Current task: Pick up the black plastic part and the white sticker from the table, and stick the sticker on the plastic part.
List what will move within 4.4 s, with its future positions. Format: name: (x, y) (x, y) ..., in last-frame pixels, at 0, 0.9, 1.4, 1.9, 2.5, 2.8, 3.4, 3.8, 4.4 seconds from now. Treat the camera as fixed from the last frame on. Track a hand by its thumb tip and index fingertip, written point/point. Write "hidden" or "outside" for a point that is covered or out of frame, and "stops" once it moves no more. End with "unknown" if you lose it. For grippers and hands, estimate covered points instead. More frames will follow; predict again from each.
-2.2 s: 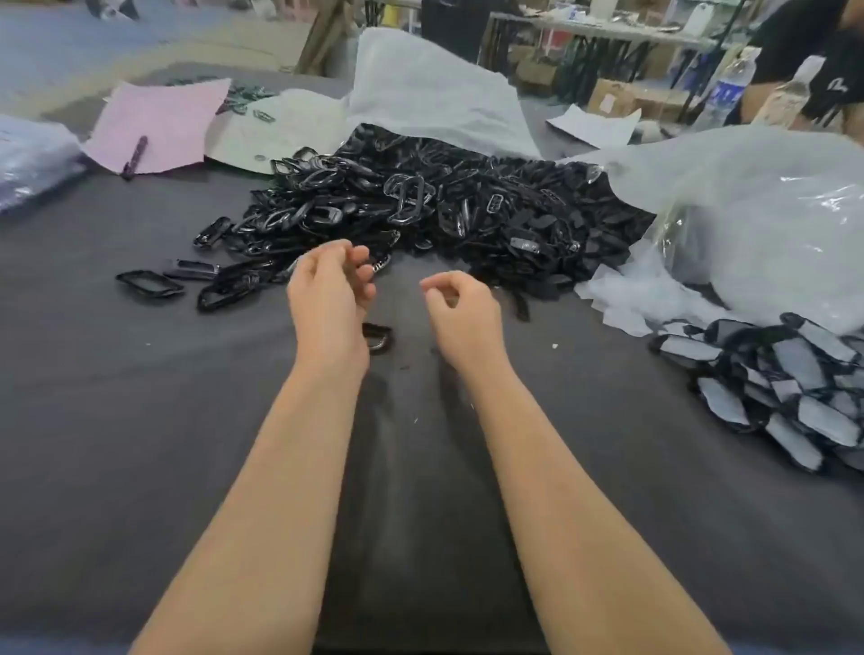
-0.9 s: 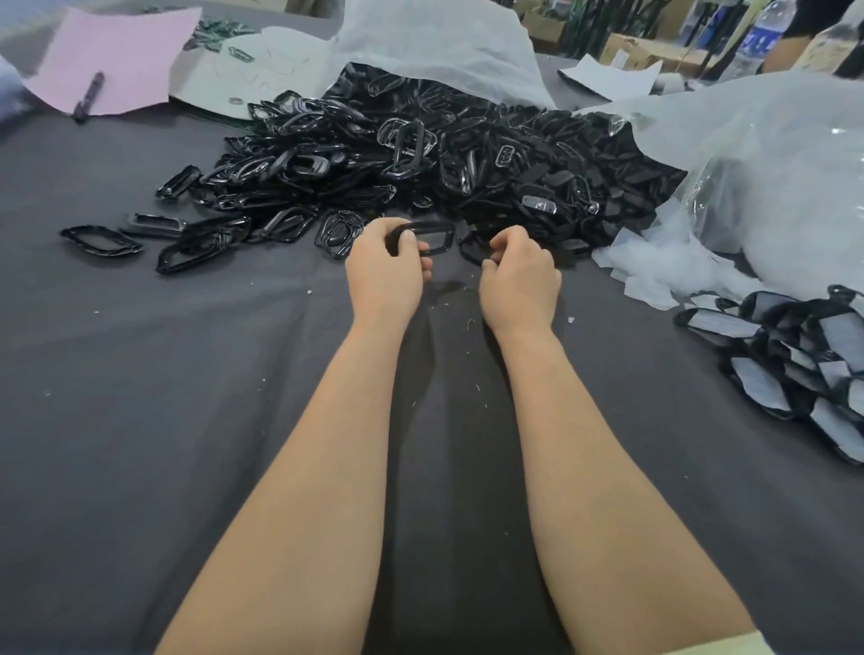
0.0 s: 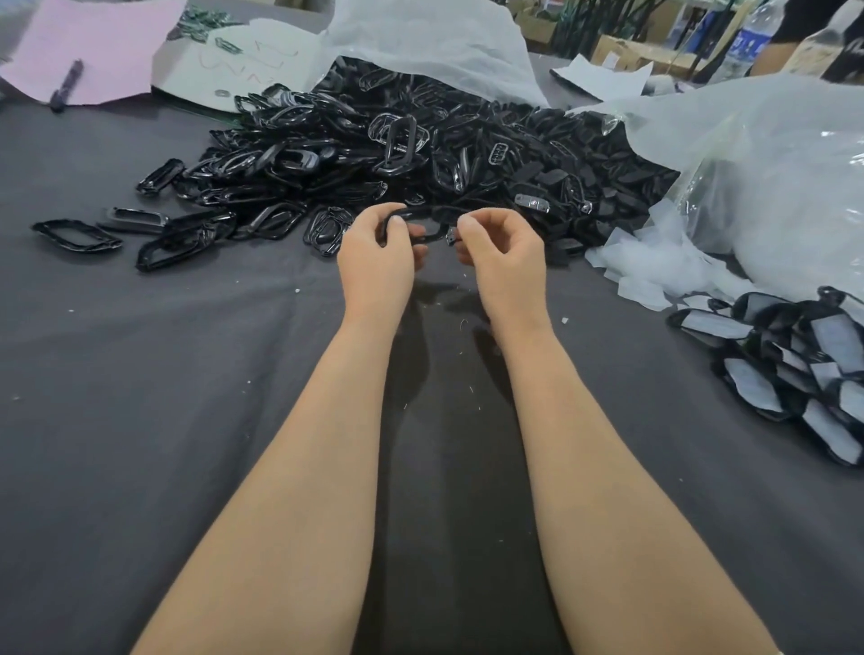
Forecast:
black plastic buckle frame: (414, 224) (444, 233) (446, 237) (489, 240) (489, 235) (470, 223) (442, 229) stops
black insert pad: (455, 232) (450, 235) (450, 239) (494, 241) (492, 234) (474, 221) (447, 227) stops
bunch of white stickers: hidden hidden hidden (629, 254) (585, 244) (520, 236) (516, 274) stops
white translucent sticker: hidden hidden hidden hidden hidden hidden (530, 214) (554, 228) (539, 218)
left hand: (388, 223)/(406, 208) (435, 234)/(441, 212) (427, 238)/(437, 220) (474, 238)/(477, 227) (474, 231)/(472, 223) (451, 228)/(448, 220) (427, 230)/(426, 221) stops
right hand: (464, 227)/(464, 224) (462, 234)/(465, 223) (467, 237)/(466, 229) (532, 222)/(536, 215) (582, 262)/(601, 247) (494, 239)/(515, 222) (542, 218)/(533, 261) (562, 247)/(569, 211) (535, 232)/(543, 226)

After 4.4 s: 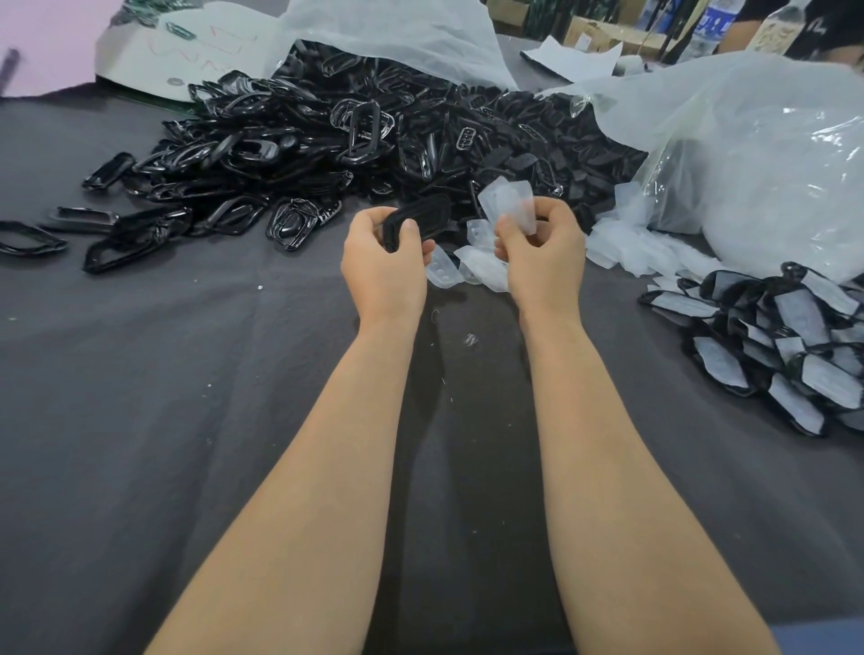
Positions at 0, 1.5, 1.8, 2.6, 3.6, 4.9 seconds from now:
black plastic buckle frame: (416, 221) (451, 219) (456, 219) (452, 234) (455, 239) (455, 227)
white translucent sticker: (509, 205) (458, 219) (462, 219) (456, 234) (459, 240) (457, 227)
left hand: (401, 223)/(397, 214) (435, 228)/(446, 201) (434, 229)/(450, 202) (435, 229)/(439, 222) (444, 227)/(449, 223) (434, 236)/(442, 200)
right hand: (506, 220)/(513, 213) (479, 209)/(482, 209) (474, 213)/(479, 210) (472, 218)/(470, 222) (468, 223)/(475, 221) (484, 236)/(480, 210)

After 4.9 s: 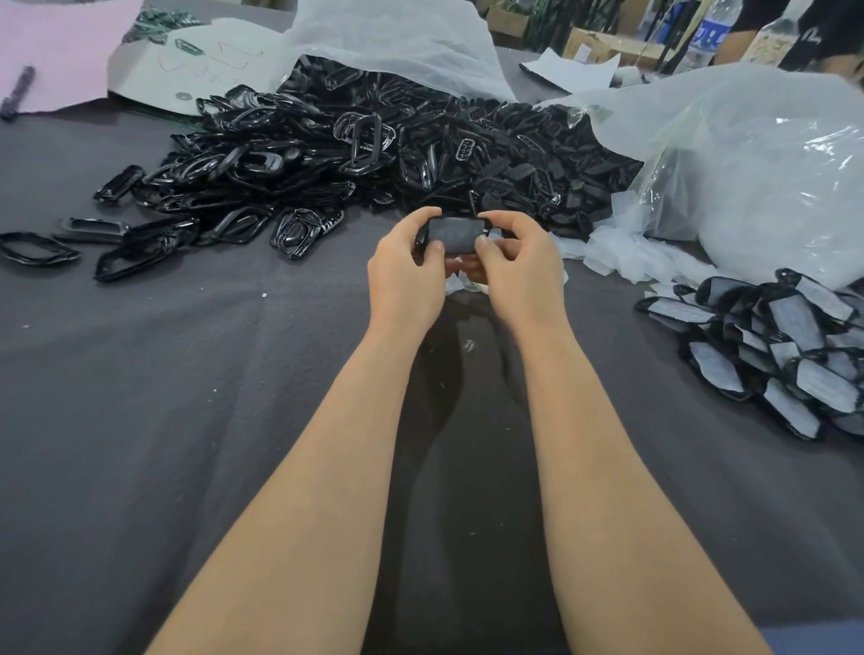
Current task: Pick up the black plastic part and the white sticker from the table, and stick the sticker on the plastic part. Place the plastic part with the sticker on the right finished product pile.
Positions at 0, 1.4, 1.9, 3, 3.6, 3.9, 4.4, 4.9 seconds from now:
black plastic buckle frame: (454, 235) (669, 300) stops
black plastic buckle frame: hidden hidden hidden (392, 220) (397, 221) (429, 223) (424, 227) (432, 227)
black insert pad: hidden hidden hidden (448, 201) (473, 186) (465, 223) (492, 220) (440, 230)
white translucent sticker: (456, 235) (672, 300) stops
left hand: (433, 243)/(442, 208) (377, 203)/(380, 183) (290, 217)/(287, 217) (372, 229)/(373, 217) (373, 231)/(374, 216) (405, 227)/(411, 212) (397, 235)/(409, 222) (411, 224)/(421, 216)
right hand: (482, 244)/(478, 219) (424, 232)/(409, 222) (323, 233)/(310, 219) (472, 209)/(457, 194) (469, 193)/(463, 185) (482, 221)/(470, 225) (481, 227)/(482, 217) (457, 231)/(453, 225)

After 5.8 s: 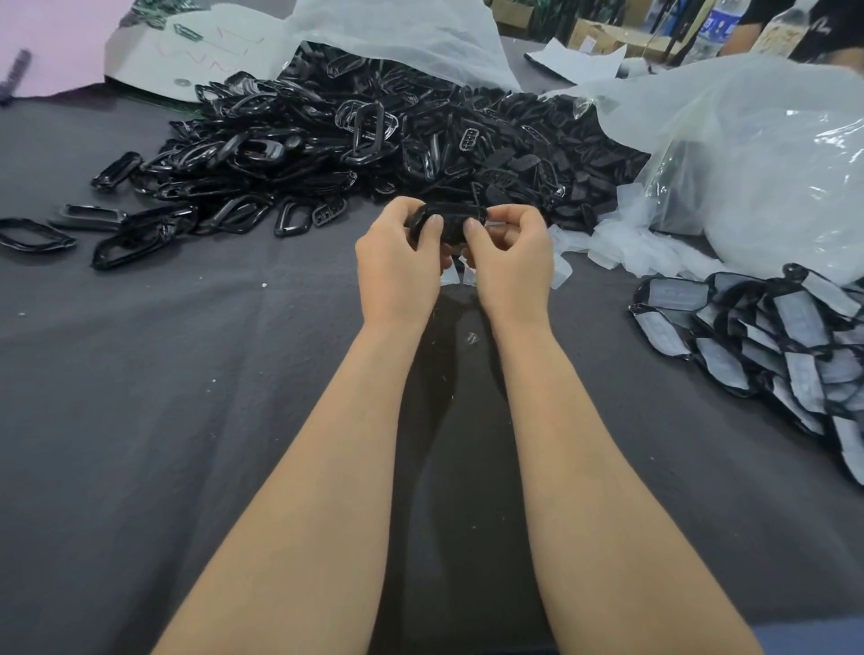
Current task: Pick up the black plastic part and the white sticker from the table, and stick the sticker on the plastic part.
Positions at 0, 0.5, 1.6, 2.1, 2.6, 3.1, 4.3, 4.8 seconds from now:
black plastic buckle frame: (448, 221) (399, 208) (452, 215) (467, 219) (458, 222) (454, 219) (446, 239) (446, 238)
black insert pad: (454, 223) (406, 207) hidden hidden hidden hidden hidden hidden
white translucent sticker: (450, 273) (439, 245) (468, 219) (472, 220) (461, 222) (457, 219) (452, 239) (450, 238)
left hand: (432, 214)/(435, 212) (379, 208)/(377, 205) (438, 222)/(445, 202) (444, 215)/(452, 213) (440, 221)/(435, 215) (439, 228)/(442, 210) (431, 225)/(438, 215) (432, 222)/(440, 214)
right hand: (471, 222)/(484, 216) (455, 249)/(458, 248) (490, 213)/(489, 213) (494, 217)/(502, 203) (475, 220)/(487, 210) (465, 230)/(485, 207) (467, 227)/(465, 223) (463, 226)/(472, 223)

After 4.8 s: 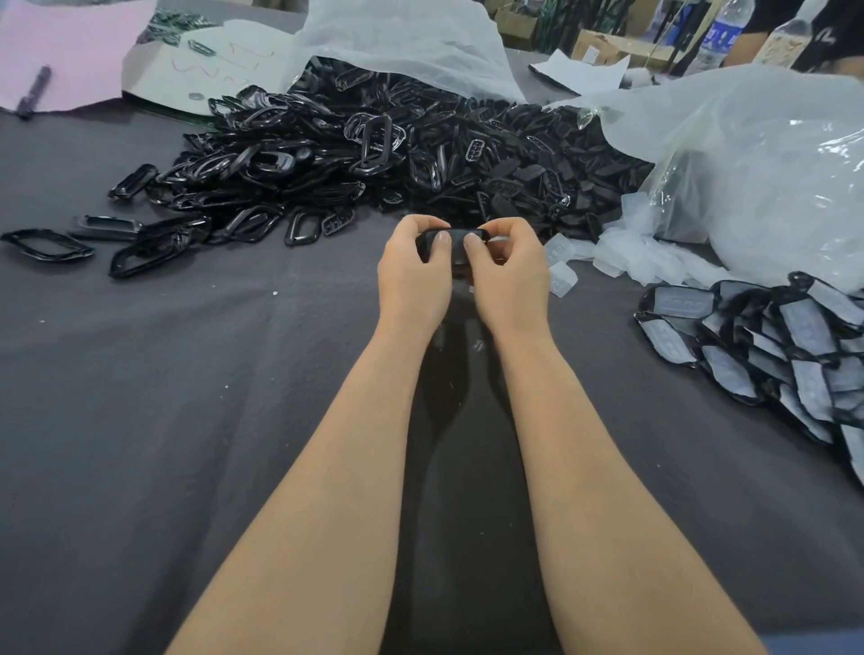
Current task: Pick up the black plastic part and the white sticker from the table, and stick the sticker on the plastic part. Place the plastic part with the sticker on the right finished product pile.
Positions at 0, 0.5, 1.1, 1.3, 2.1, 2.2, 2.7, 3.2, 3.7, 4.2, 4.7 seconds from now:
black plastic buckle frame: (452, 246) (452, 250) (458, 249) (459, 250) (456, 244) (456, 243) (457, 239) (517, 244) (672, 327) stops
white translucent sticker: (456, 246) (455, 250) (462, 249) (463, 250) (459, 243) (459, 242) (459, 238) (521, 244) (673, 327) stops
left hand: (438, 230)/(446, 223) (435, 233)/(439, 226) (443, 231)/(446, 224) (443, 234)/(447, 227) (442, 244)/(442, 218) (443, 244)/(443, 219) (438, 250)/(443, 210) (490, 246)/(492, 227) (647, 302)/(635, 288) (521, 209)/(532, 199) (241, 224)/(247, 197)
right hand: (470, 234)/(478, 231) (463, 240)/(470, 237) (466, 241)/(475, 234) (479, 242)/(476, 233) (468, 245)/(478, 228) (469, 246)/(481, 227) (468, 249)/(477, 226) (542, 238)/(547, 240) (704, 323)/(708, 324) (581, 251)/(574, 244) (330, 234)/(317, 201)

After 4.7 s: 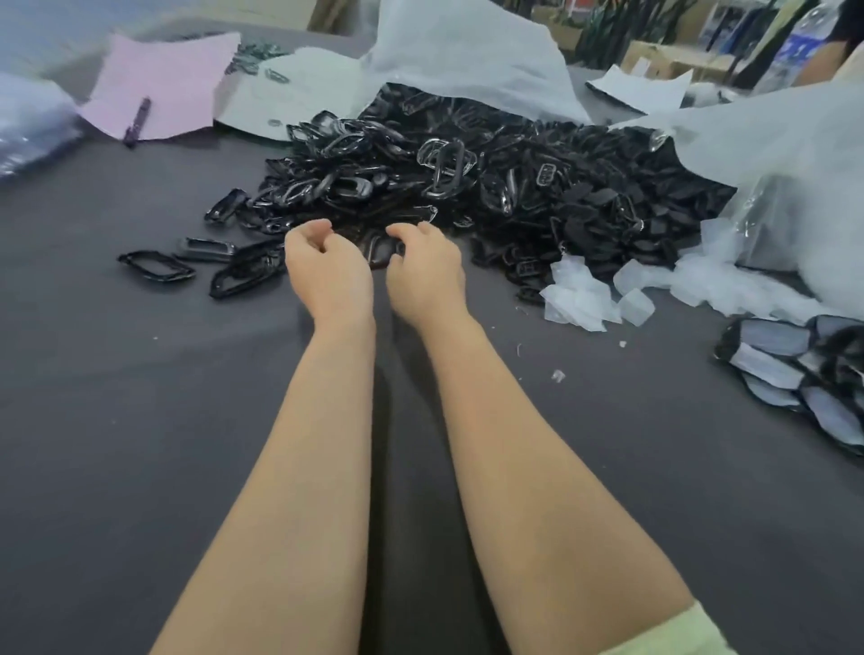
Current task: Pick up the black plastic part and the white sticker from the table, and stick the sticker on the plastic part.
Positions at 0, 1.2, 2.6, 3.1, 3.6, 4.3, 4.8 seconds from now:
black plastic buckle frame: (381, 250) (511, 240) (513, 258) (497, 261) (530, 257) (528, 266) (527, 275)
black insert pad: hidden (550, 264) (531, 260) (532, 256) (535, 264) (534, 267) (534, 276)
left hand: (326, 248)/(332, 223) (478, 260)/(500, 264) (513, 250)/(507, 222) (471, 256)/(477, 245) (521, 256)/(519, 245) (518, 261)/(515, 249) (519, 272)/(516, 258)
right hand: (404, 257)/(391, 225) (558, 259)/(562, 255) (531, 272)/(529, 263) (553, 254)/(558, 239) (553, 254)/(556, 250) (545, 261)/(554, 260) (560, 269)/(555, 272)

